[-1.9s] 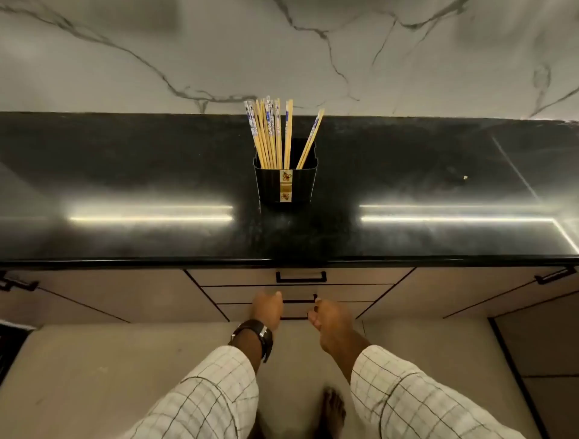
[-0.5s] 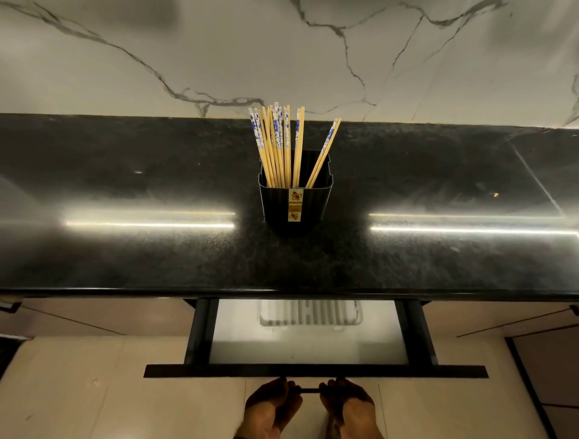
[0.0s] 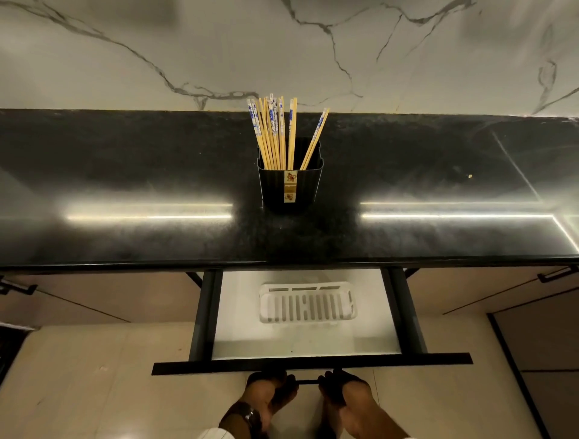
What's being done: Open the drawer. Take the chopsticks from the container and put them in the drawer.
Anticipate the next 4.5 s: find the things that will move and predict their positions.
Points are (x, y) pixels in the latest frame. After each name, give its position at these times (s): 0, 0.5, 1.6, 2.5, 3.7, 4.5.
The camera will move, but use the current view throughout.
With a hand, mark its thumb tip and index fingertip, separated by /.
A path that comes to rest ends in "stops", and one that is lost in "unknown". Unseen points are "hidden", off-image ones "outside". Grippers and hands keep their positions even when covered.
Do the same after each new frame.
bunch of blue-patterned wooden chopsticks: hidden hidden hidden (307, 162) (310, 109) (325, 300)
right hand: (340, 385)/(331, 379) (335, 390)/(330, 383) (338, 395)/(333, 390) (327, 134)/(347, 129) (316, 79)/(319, 79) (359, 291)/(358, 286)

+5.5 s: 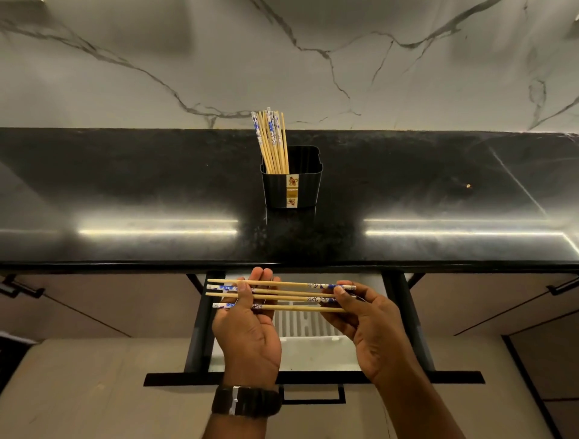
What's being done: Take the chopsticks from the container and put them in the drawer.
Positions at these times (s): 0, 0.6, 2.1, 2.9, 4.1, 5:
bunch of blue-patterned wooden chopsticks: (282, 296) (346, 265) (298, 284) (298, 264) (331, 278) (331, 316)
left hand: (241, 283)/(248, 275) (186, 268)/(190, 257) (253, 246)/(255, 235) (249, 244)/(248, 236) (305, 228)/(318, 227) (347, 276)/(359, 284)
right hand: (341, 293)/(336, 289) (419, 254)/(415, 248) (352, 297)/(345, 293) (353, 287)/(354, 283) (331, 242)/(321, 257) (337, 237)/(324, 245)

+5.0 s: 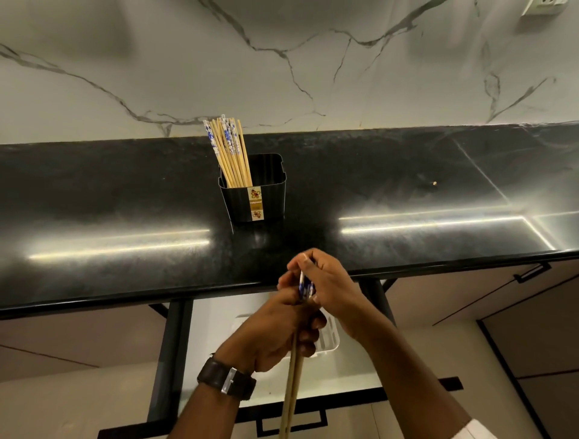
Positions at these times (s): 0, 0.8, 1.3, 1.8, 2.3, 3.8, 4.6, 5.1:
bunch of blue-patterned wooden chopsticks: (297, 353) (283, 340) (271, 337) (279, 331) (283, 326) stops
bunch of blue-patterned wooden chopsticks: hidden hidden hidden hidden hidden (274, 217) (278, 271) (253, 261)
left hand: (315, 299)/(328, 308) (263, 335)/(267, 342) (256, 329)/(255, 330) (246, 318)/(258, 329) (217, 213)/(228, 206) (280, 214)/(295, 223) (283, 276)/(303, 283) (247, 235)/(262, 227)
right hand: (302, 256)/(289, 266) (325, 320)/(320, 318) (314, 332)/(304, 328) (313, 319)/(301, 320) (272, 165)/(273, 158) (278, 169)/(278, 180) (354, 150)/(354, 151) (316, 318)/(328, 313)

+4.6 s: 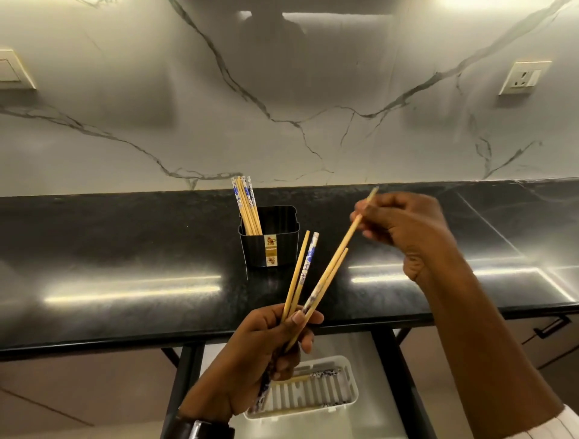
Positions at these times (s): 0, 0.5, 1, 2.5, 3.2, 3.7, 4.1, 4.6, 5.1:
bunch of blue-patterned wooden chopsticks: (296, 312) (273, 302) (234, 278) (272, 327) (265, 373) (266, 379) (293, 398) (294, 387) hidden
left hand: (300, 317)/(318, 325) (268, 278)/(280, 272) (250, 288)/(258, 284) (267, 319)/(282, 313) (278, 362)/(290, 365) (265, 367)/(274, 365) (263, 391)/(265, 388) (263, 377)/(269, 375) (248, 292)/(257, 292)
right hand: (361, 206)/(361, 207) (332, 358)/(343, 354) (419, 310)/(432, 296) (316, 378)/(323, 366) (328, 378)/(315, 379) (320, 393)/(317, 389) (322, 383)/(316, 380) (322, 373)/(312, 375) (264, 196)/(267, 187)

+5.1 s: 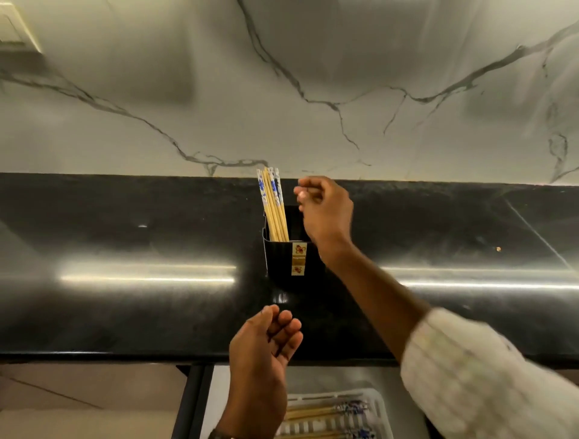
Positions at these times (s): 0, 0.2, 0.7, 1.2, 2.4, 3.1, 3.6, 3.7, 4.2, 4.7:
bunch of blue-patterned wooden chopsticks: hidden hidden (281, 215) (295, 182) (315, 431) hidden hidden hidden hidden hidden
bunch of blue-patterned wooden chopsticks: hidden hidden hidden hidden hidden hidden (272, 216) (276, 217) (294, 171) (340, 222)
left hand: (272, 315)/(282, 314) (269, 320)/(280, 320) (255, 304)/(265, 303) (252, 271)/(262, 270) (288, 412)/(296, 423) (266, 365)/(277, 378) (246, 315)/(259, 316) (241, 293)/(254, 292) (253, 264)/(261, 262) (341, 245)/(348, 237)
right hand: (298, 195)/(301, 183) (271, 193)/(281, 186) (269, 198)/(275, 195) (299, 150)/(300, 148) (348, 410)/(347, 410) (265, 189)/(267, 189) (261, 201)/(261, 197) (264, 207)/(263, 197) (292, 137)/(295, 130) (351, 190)/(353, 184)

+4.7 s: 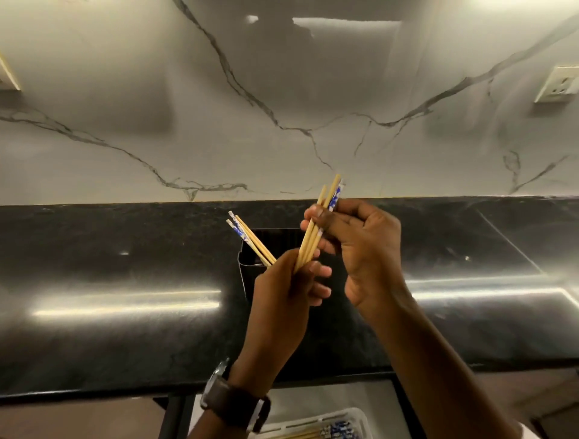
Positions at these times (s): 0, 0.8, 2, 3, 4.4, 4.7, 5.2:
bunch of blue-patterned wooden chopsticks: (310, 243) (296, 359) (293, 380) outside hidden hidden hidden
left hand: (313, 264)/(320, 257) (263, 336)/(283, 313) (287, 347)/(302, 341) outside (246, 371)/(254, 370) (242, 296)/(247, 292) (228, 286)/(228, 279)
right hand: (317, 213)/(320, 207) (336, 369)/(324, 361) (380, 374)/(367, 389) outside (352, 299)/(343, 303) (268, 234)/(265, 227) (256, 247)/(260, 242)

